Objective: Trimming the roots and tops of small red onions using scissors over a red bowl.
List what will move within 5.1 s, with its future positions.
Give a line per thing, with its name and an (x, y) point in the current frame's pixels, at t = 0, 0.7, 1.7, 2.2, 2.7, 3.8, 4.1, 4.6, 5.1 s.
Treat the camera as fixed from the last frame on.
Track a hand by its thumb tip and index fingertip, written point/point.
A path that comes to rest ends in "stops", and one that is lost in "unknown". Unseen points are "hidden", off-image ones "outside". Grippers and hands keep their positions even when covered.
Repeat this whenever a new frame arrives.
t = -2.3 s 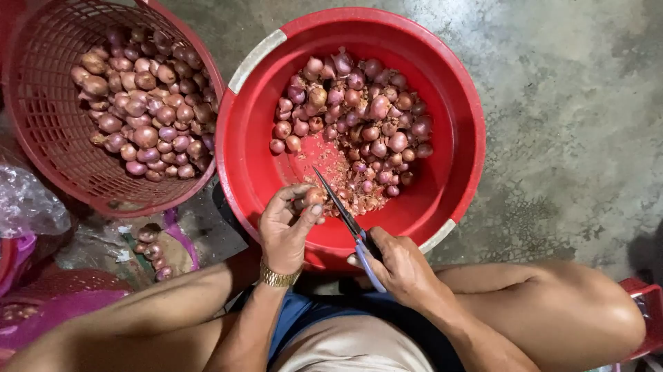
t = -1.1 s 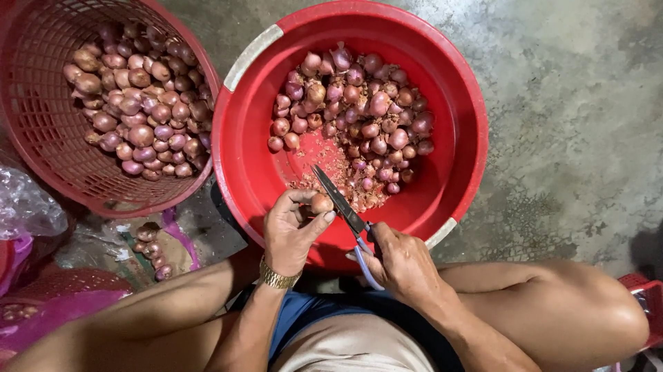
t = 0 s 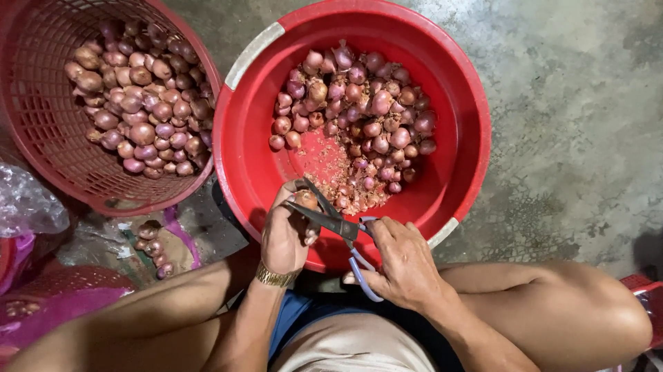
scissors with lavender handles: (348, 230) (350, 231) (346, 235) (347, 234) (347, 230) (368, 216) (371, 213) (354, 221) (354, 226)
small copper-red onion: (305, 202) (302, 208) (306, 213) (312, 218) (308, 214) hidden hidden hidden hidden
small pinkish onion: (293, 139) (293, 139) (293, 139) (293, 139) (293, 139) (318, 147) (324, 149) (311, 194) (320, 213)
left hand: (290, 202)/(305, 183) (294, 198)/(295, 217) (290, 200)/(306, 216) (301, 205)/(317, 225) (295, 204)/(307, 218) (307, 139)/(288, 127) (333, 153)/(330, 130) (317, 211)/(315, 186) (327, 221)/(321, 222)
right hand: (343, 279)/(366, 228) (348, 276)/(368, 232) (349, 271)/(364, 231) (347, 270)/(370, 251) (345, 269)/(369, 239) (364, 246)/(378, 237) (367, 243)/(379, 235) (352, 265)/(373, 220) (354, 261)/(376, 253)

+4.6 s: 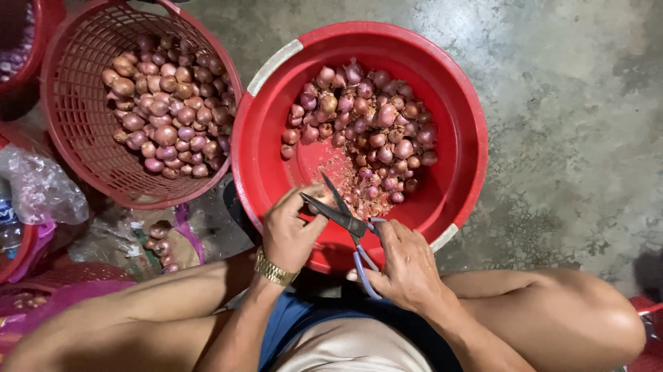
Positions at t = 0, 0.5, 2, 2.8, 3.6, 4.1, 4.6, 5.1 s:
scissors with lavender handles: (356, 226) (356, 231) (357, 226) (410, 206) (422, 210) (409, 194) (396, 196) (391, 179)
small pinkish onion: (317, 196) (324, 216) (319, 193) (364, 224) (364, 231) (244, 149) hidden hidden
left hand: (321, 215)/(320, 190) (331, 225)/(325, 225) (313, 198)/(319, 180) (361, 230)/(360, 214) (359, 222)/(373, 224) (221, 146)/(254, 135) (298, 138)/(298, 134) (312, 124)/(315, 123)
right hand: (354, 268)/(375, 226) (355, 264)/(377, 258) (347, 274)/(377, 241) (370, 237)/(382, 219) (380, 234)/(397, 222) (379, 230)/(392, 219) (371, 233)/(380, 218) (367, 216)/(378, 200)

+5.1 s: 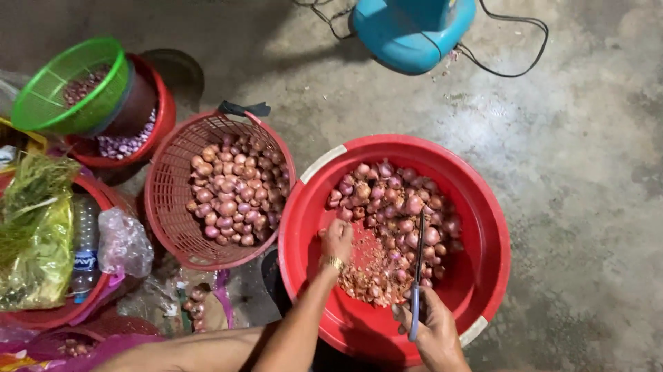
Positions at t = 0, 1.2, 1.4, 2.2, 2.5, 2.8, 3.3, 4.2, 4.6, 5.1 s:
scissors with lavender handles: (417, 279) (427, 302) (425, 303) (384, 317) (387, 319) (383, 316) (383, 318) (384, 325) (383, 325) (379, 320)
round pink-red onion: hidden (387, 327) (387, 323) (349, 290) (345, 284) (348, 290) (345, 284) (349, 286) (353, 292) (335, 285)
left hand: (348, 228)/(350, 227) (392, 344)/(392, 309) (388, 334)/(385, 307) (352, 301)/(347, 279) (353, 299)/(342, 275) (358, 305)/(343, 282) (353, 300)/(336, 277) (356, 298)/(341, 280) (355, 298)/(350, 287) (322, 278)/(335, 269)
right hand: (396, 312)/(406, 298) (405, 338)/(414, 320) (407, 339)/(413, 324) (382, 351)/(401, 341) (381, 351)/(403, 347) (376, 352)/(401, 338) (377, 353)/(403, 346) (380, 349)/(399, 355) (379, 349)/(398, 356) (378, 357)/(397, 335)

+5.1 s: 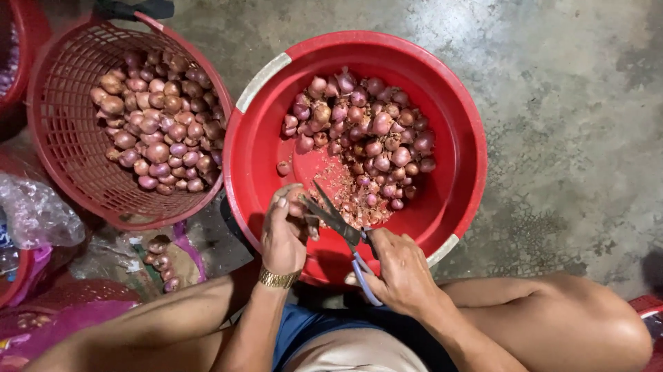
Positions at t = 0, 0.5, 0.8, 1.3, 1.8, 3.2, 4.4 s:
scissors with lavender handles: (351, 236) (350, 236) (349, 234) (351, 232) (345, 243) (353, 233) (367, 220)
round pink-red onion: (297, 205) (311, 216) (304, 211) (314, 214) (302, 208) (318, 207) hidden
larger yellowish-brown onion: (322, 113) (322, 113) (322, 113) (322, 113) (322, 113) (322, 113) (330, 149)
left hand: (281, 200)/(297, 186) (296, 203)/(315, 216) (288, 198)/(298, 217) (304, 203)/(308, 223) (291, 200)/(310, 181) (312, 208)/(315, 196) (321, 153)/(318, 125)
right hand: (351, 273)/(371, 248) (349, 266)/(376, 256) (355, 266)/(371, 241) (353, 260)/(374, 252) (340, 285)/(363, 238) (349, 262)/(375, 263) (365, 254)/(378, 245)

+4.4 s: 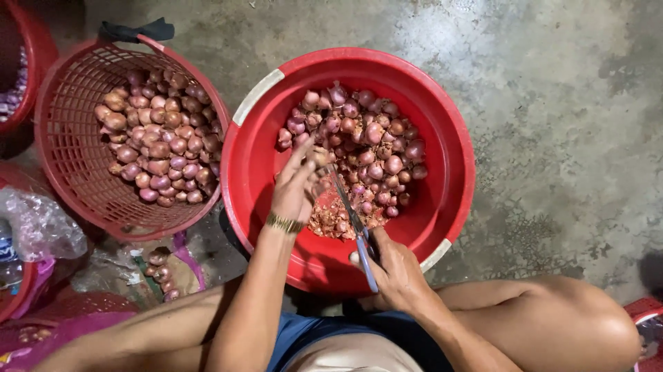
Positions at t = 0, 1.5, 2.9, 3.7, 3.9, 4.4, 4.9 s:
scissors with lavender handles: (357, 226) (344, 233) (348, 234) (352, 236) stops
larger yellowish-brown onion: (320, 157) (309, 211) (314, 209) (315, 214) (305, 211) stops
left hand: (312, 161)/(309, 134) (316, 230)/(312, 198) (311, 222)/(300, 210) (324, 231)/(314, 200) (318, 225)/(305, 200) (321, 222)/(303, 194) (319, 219)/(302, 201)
right hand: (355, 259)/(368, 250) (343, 270)/(364, 226) (337, 277)/(365, 231) (348, 271)/(371, 258) (349, 264)/(374, 258) (352, 266)/(366, 255) (344, 270)/(365, 263)

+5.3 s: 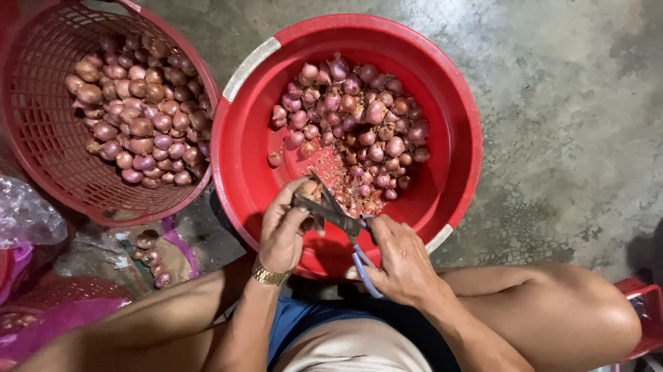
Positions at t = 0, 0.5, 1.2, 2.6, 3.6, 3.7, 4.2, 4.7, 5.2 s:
scissors with lavender handles: (349, 225) (352, 223) (351, 227) (351, 232) (352, 225) (362, 219) (373, 214) (369, 210) (350, 224)
larger yellowish-brown onion: (308, 193) (311, 213) (311, 215) (309, 214) (306, 199) (283, 189) (159, 139) hidden hidden
small orange-red onion: (307, 149) (307, 149) (307, 149) (307, 149) (307, 149) (307, 149) (307, 149) (305, 162) (303, 175)
left hand: (306, 204)/(309, 177) (306, 199)/(313, 211) (303, 190)/(302, 224) (293, 187)/(315, 219) (319, 199)/(312, 182) (292, 186)/(298, 176) (185, 145)/(215, 131) (317, 162)/(319, 161) (285, 163)/(310, 156)
right hand: (341, 270)/(367, 231) (349, 258)/(372, 228) (344, 269)/(370, 224) (354, 258)/(375, 255) (355, 259)/(371, 245) (356, 245)/(371, 243) (362, 241)/(375, 241) (356, 242)/(373, 240) (347, 257)/(369, 252)

